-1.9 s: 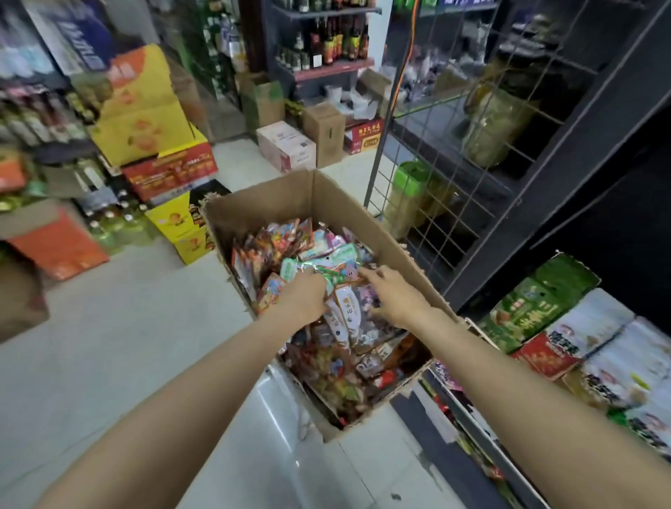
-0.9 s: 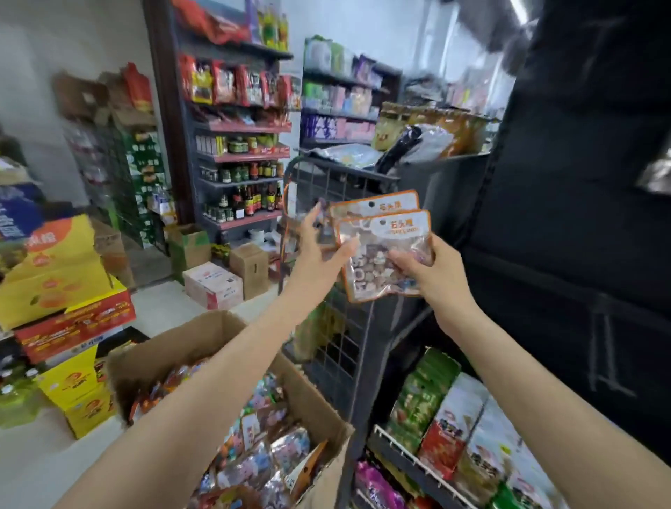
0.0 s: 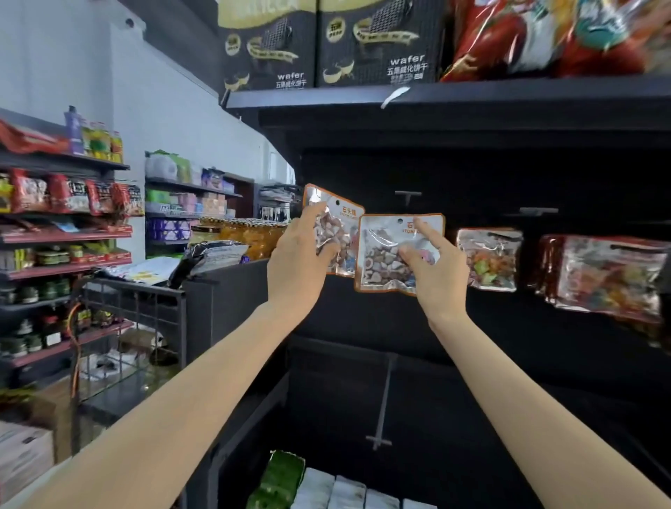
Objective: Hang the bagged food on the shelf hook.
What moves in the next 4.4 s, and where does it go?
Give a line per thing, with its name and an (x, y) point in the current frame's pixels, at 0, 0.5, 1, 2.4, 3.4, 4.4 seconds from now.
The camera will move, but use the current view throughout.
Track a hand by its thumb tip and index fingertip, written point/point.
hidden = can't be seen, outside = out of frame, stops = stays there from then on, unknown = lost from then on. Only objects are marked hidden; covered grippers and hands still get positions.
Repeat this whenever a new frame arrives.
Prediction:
orange-edged stone candy bag: (332, 231) (344, 228) (349, 235) (404, 252) (402, 247) (402, 247)
left hand: (335, 239)/(321, 199) (340, 235)/(331, 193) (343, 241)/(334, 203) (384, 258)/(383, 224) (283, 291)/(289, 280) outside
right hand: (403, 246)/(416, 216) (411, 239)/(425, 212) (406, 269)/(415, 230) (410, 245)/(418, 215) (312, 289)/(300, 289) outside

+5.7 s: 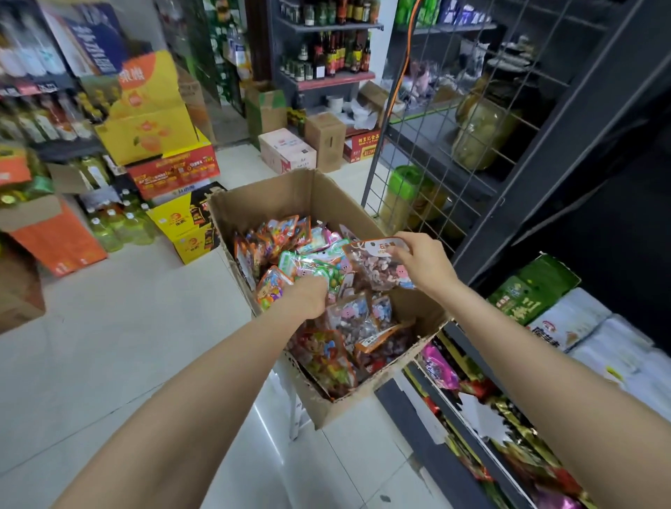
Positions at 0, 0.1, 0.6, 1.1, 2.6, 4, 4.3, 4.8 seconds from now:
orange-edged stone candy bag: (380, 263) (385, 259) (619, 120) hidden hidden hidden hidden hidden
orange-edged stone candy bag: (346, 315) (350, 310) (496, 176) outside outside outside outside outside
left hand: (316, 301)/(318, 309) (334, 290)/(335, 295) (572, 93)/(563, 96) unknown
right hand: (389, 242)/(385, 248) (396, 235)/(392, 239) (567, 123)/(575, 104) unknown

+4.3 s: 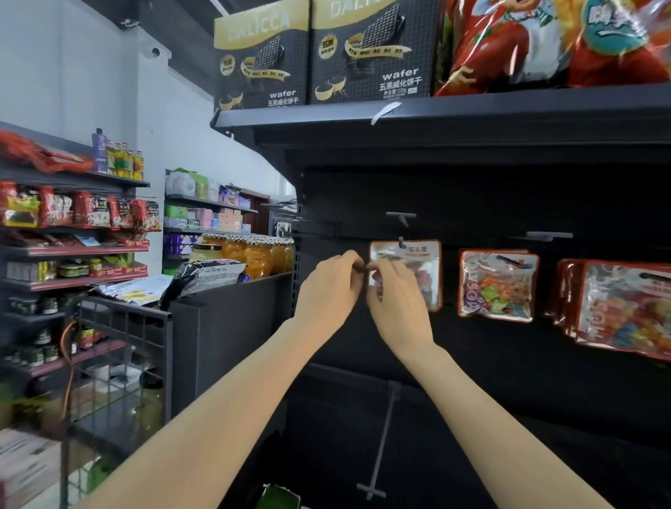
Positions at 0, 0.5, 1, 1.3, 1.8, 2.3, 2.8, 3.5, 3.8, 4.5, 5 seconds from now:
orange-edged stone candy bag: hidden hidden hidden hidden outside (138, 416) (356, 309) (398, 277) (402, 274) hidden hidden
orange-edged stone candy bag: hidden hidden hidden hidden outside (48, 454) (275, 298) (316, 276) (325, 282) (394, 277) (397, 281)
left hand: (360, 269)/(363, 260) (97, 439)/(106, 427) outside outside outside (49, 429)/(43, 448) (262, 271)/(258, 291) (301, 245)/(299, 247) (311, 252)/(314, 251) (373, 248)/(384, 232) (381, 254)/(383, 233)
right hand: (373, 284)/(367, 263) (129, 444)/(125, 440) outside outside outside (127, 401)/(128, 393) (372, 299)/(350, 271) (405, 265)/(407, 241) (407, 286)/(412, 269) (412, 258)/(417, 229) (414, 262)/(419, 231)

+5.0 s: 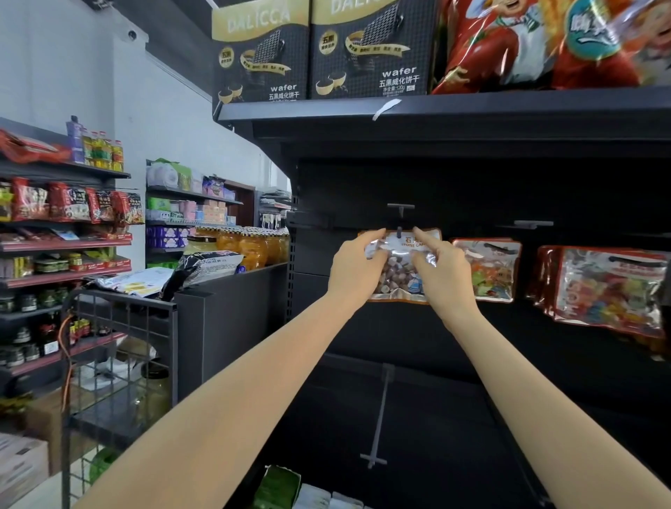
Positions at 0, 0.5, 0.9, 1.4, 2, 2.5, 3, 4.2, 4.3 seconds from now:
orange-edged stone candy bag: hidden hidden hidden hidden outside outside hidden (396, 270) (397, 266)
orange-edged stone candy bag: hidden hidden hidden hidden hidden hidden (64, 485) (321, 282) (325, 276)
left hand: (383, 242)/(384, 222) (387, 264)/(383, 231) (327, 281)/(330, 264) outside outside outside (47, 456)/(17, 497) (280, 257)/(287, 278) (285, 252)/(291, 276)
right hand: (414, 249)/(417, 220) (401, 278)/(412, 234) (352, 289)/(346, 274) outside outside outside (79, 433)/(86, 448) (426, 242)/(415, 256) (427, 238)/(419, 256)

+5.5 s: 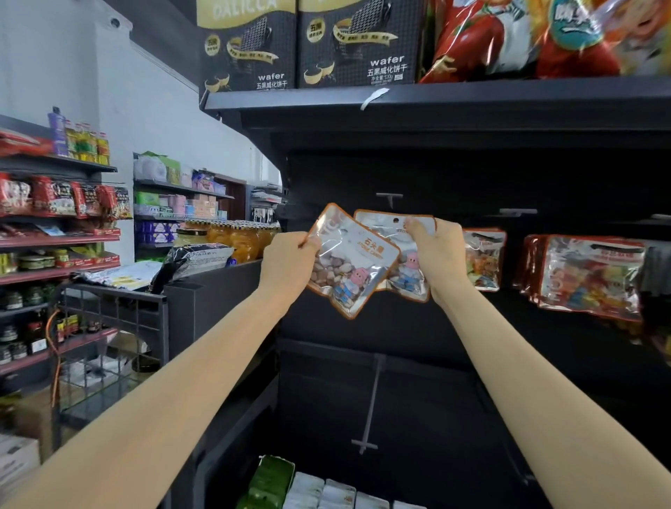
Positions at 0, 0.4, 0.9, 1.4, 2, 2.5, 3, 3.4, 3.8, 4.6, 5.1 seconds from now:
orange-edged stone candy bag: (350, 260) (335, 260) (345, 262) (389, 253) stops
orange-edged stone candy bag: outside outside outside outside outside outside outside outside outside outside (82, 437)
left hand: (314, 235)/(317, 258) (298, 234)/(305, 256) (307, 238)/(315, 255) (358, 241)/(367, 208) (370, 262)/(371, 223) (318, 274)/(318, 263) outside outside outside outside outside/(34, 458)
right hand: (409, 218)/(404, 240) (404, 225)/(400, 234) (410, 229)/(414, 214) (410, 225)/(403, 203) (399, 247)/(403, 223) (331, 274)/(323, 269) outside outside outside outside (79, 389)/(65, 421)

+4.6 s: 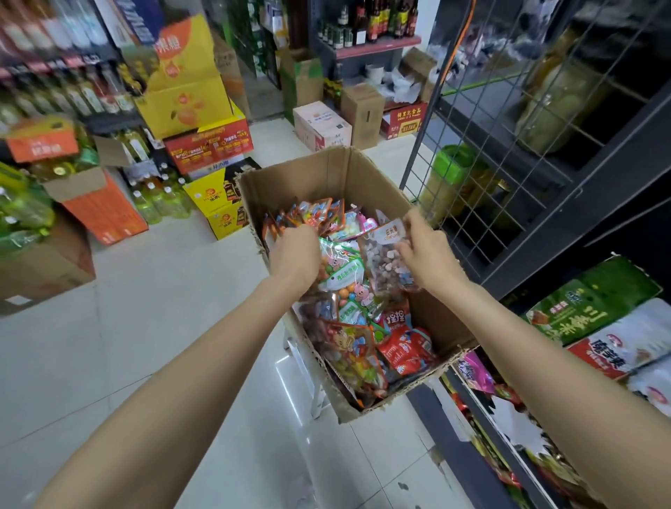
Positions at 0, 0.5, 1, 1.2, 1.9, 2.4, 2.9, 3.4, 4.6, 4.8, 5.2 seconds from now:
orange-edged stone candy bag: (390, 257) (585, 121) outside hidden hidden hidden hidden hidden hidden hidden hidden
orange bag of colorful square candies: (299, 262) (544, 94) hidden hidden hidden hidden hidden hidden hidden hidden hidden
left hand: (306, 236)/(306, 241) (526, 132)/(569, 116) unknown
right hand: (400, 242)/(402, 231) (645, 25)/(584, 82) unknown

